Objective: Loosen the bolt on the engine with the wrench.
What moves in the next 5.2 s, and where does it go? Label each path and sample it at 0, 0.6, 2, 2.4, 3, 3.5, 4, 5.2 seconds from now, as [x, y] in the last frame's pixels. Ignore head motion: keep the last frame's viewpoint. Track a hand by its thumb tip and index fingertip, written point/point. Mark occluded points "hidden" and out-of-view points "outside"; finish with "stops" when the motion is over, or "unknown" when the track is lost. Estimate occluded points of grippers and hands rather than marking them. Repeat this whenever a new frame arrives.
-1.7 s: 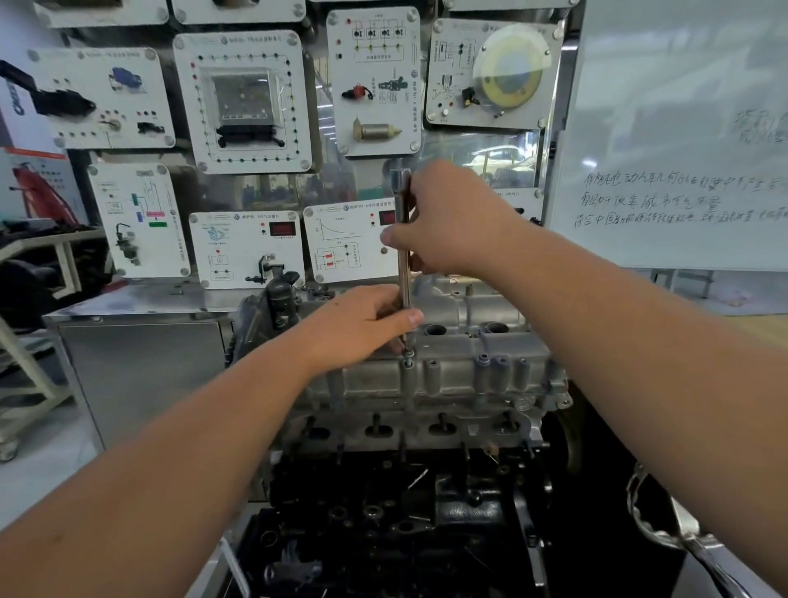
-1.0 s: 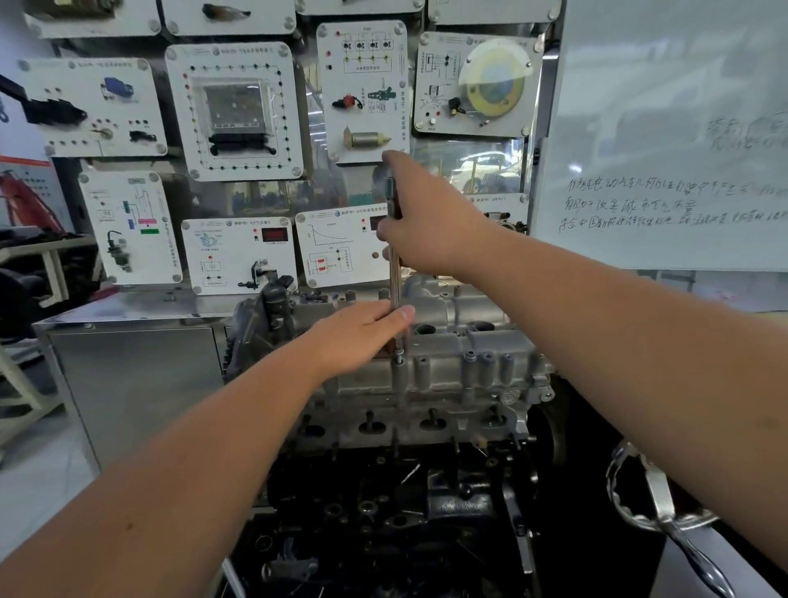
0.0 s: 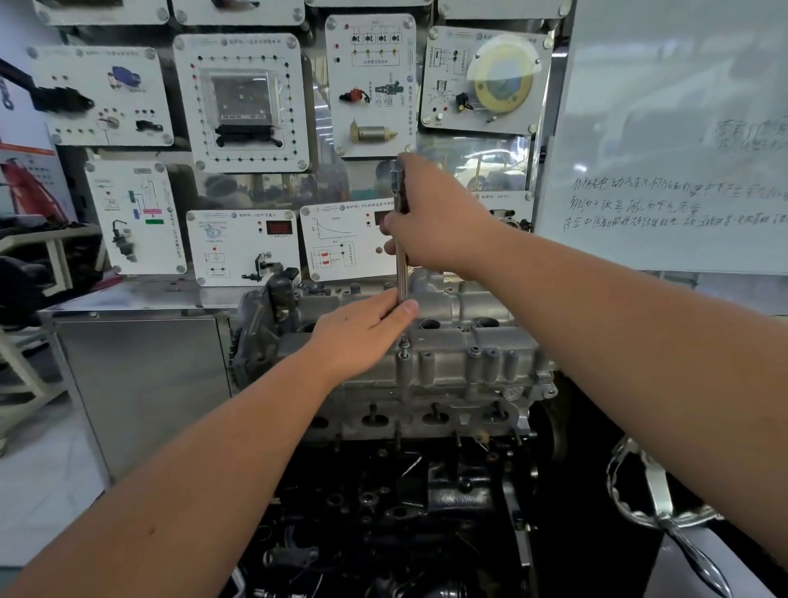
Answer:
left hand: [411, 298]/[404, 320] [407, 297]/[399, 326] [419, 304]/[403, 319] [419, 307]/[397, 318] [409, 306]/[418, 310] [413, 305]/[429, 302] [412, 303]/[421, 310] [410, 304]/[415, 320]
right hand: [399, 219]/[392, 192] [398, 205]/[381, 172] [389, 199]/[384, 183] [387, 203]/[378, 175] [381, 213]/[383, 193] [389, 223]/[390, 217] [394, 237]/[385, 228] [396, 240]/[393, 227]

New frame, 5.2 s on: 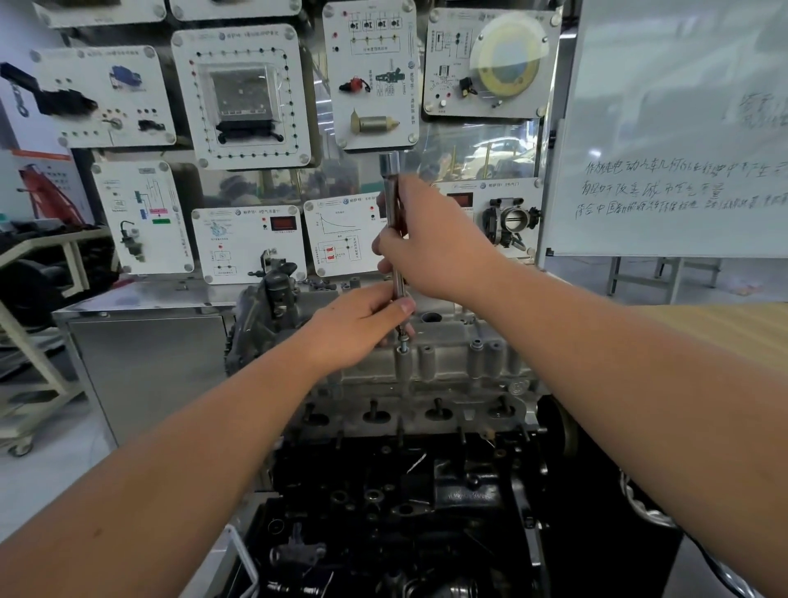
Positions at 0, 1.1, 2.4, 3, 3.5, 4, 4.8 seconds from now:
left hand: [408, 298]/[414, 314] [405, 301]/[405, 323] [417, 297]/[400, 317] [414, 295]/[408, 308] [413, 293]/[406, 316] [433, 295]/[420, 311] [423, 301]/[410, 315]
right hand: [390, 231]/[387, 217] [381, 237]/[376, 222] [377, 203]/[395, 189] [380, 201]/[386, 196] [386, 195]/[388, 142] [392, 200]/[376, 150] [387, 196]/[385, 149]

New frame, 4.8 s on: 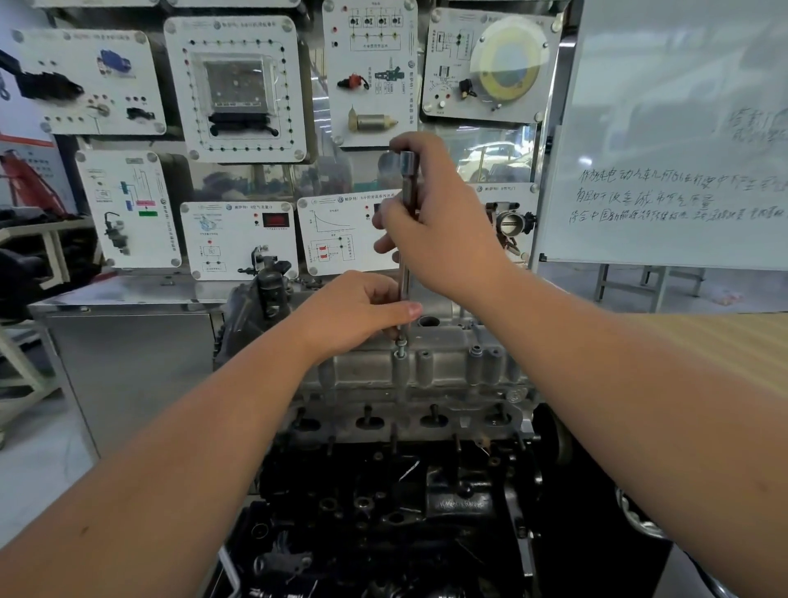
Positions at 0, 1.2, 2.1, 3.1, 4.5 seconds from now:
long steel socket wrench: [405, 249] [391, 243] [406, 231] [392, 243] [397, 250]
left hand: [422, 306]/[408, 320] [401, 304]/[404, 319] [409, 297]/[398, 311] [412, 291]/[391, 318] [422, 309]/[407, 316]
right hand: [390, 196]/[388, 146] [381, 228]/[374, 216] [398, 233]/[393, 236] [379, 226]/[376, 213] [385, 195]/[378, 185]

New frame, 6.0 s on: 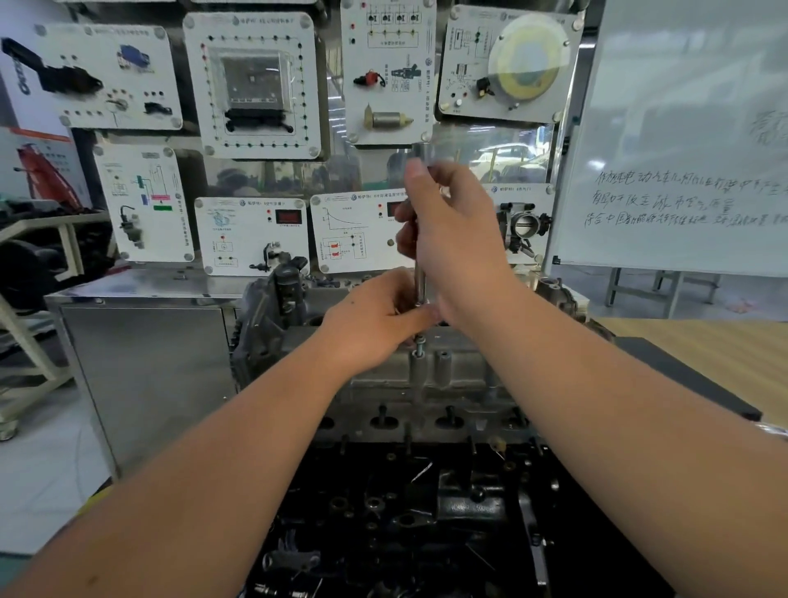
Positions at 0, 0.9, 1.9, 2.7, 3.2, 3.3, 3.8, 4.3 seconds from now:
right hand: [413, 163]/[403, 184] [419, 202]/[409, 210] [417, 217]/[410, 218] [403, 222]/[407, 184] [398, 223]/[406, 181] [402, 221]/[405, 193] [396, 219]/[404, 216] [409, 218]/[409, 196]

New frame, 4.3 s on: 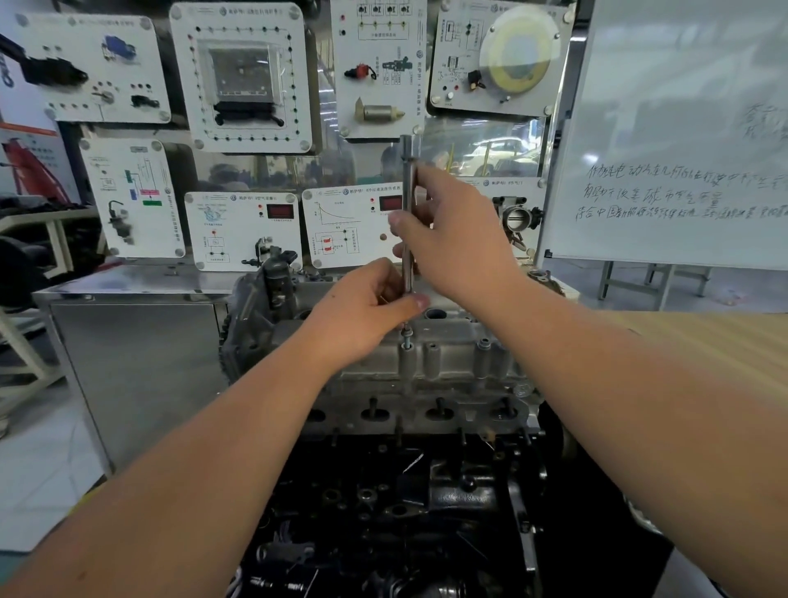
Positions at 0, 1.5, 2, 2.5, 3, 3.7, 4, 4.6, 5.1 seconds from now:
left hand: [428, 295]/[408, 300] [424, 291]/[415, 298] [421, 291]/[419, 298] [425, 297]/[421, 301] [421, 300]/[419, 298] [431, 301]/[409, 302] [417, 294]/[421, 299] [425, 300]/[417, 303] [412, 299]/[417, 296]
right hand: [396, 211]/[395, 190] [397, 213]/[395, 210] [403, 220]/[400, 209] [402, 215]/[399, 217] [400, 223]/[393, 219] [389, 213]/[393, 183] [404, 208]/[395, 200] [409, 212]/[405, 203] [404, 209]/[399, 203]

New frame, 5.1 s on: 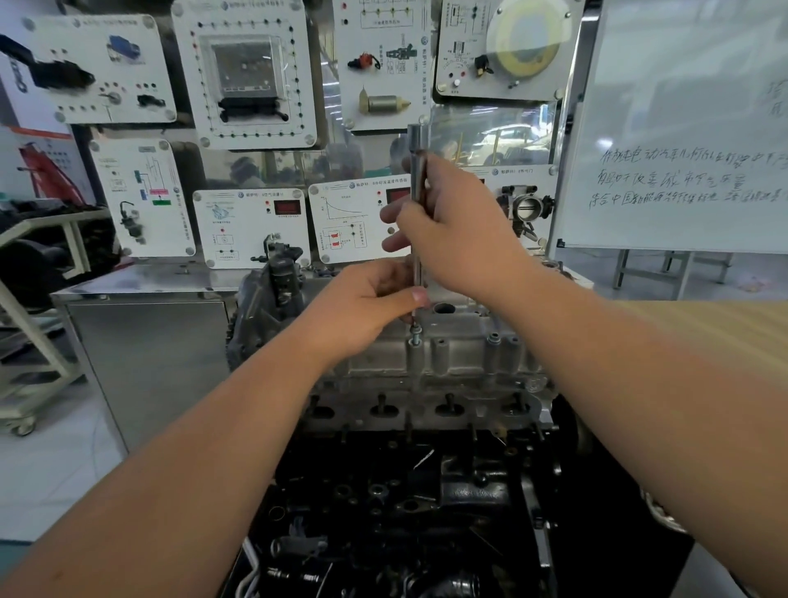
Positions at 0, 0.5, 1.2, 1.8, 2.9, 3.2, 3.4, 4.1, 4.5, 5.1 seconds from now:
left hand: [419, 294]/[424, 291] [432, 296]/[424, 297] [443, 290]/[412, 299] [435, 276]/[421, 296] [428, 281]/[432, 294] [436, 292]/[418, 294] [428, 282]/[430, 289] [433, 286]/[422, 292] [418, 277]/[425, 288] [425, 282]/[418, 287]
right hand: [408, 202]/[403, 196] [409, 204]/[401, 200] [404, 208]/[401, 188] [406, 200]/[403, 197] [401, 191]/[402, 183] [393, 202]/[397, 177] [406, 203]/[410, 192] [407, 210]/[411, 191] [407, 206]/[406, 195] [395, 204]/[401, 198]

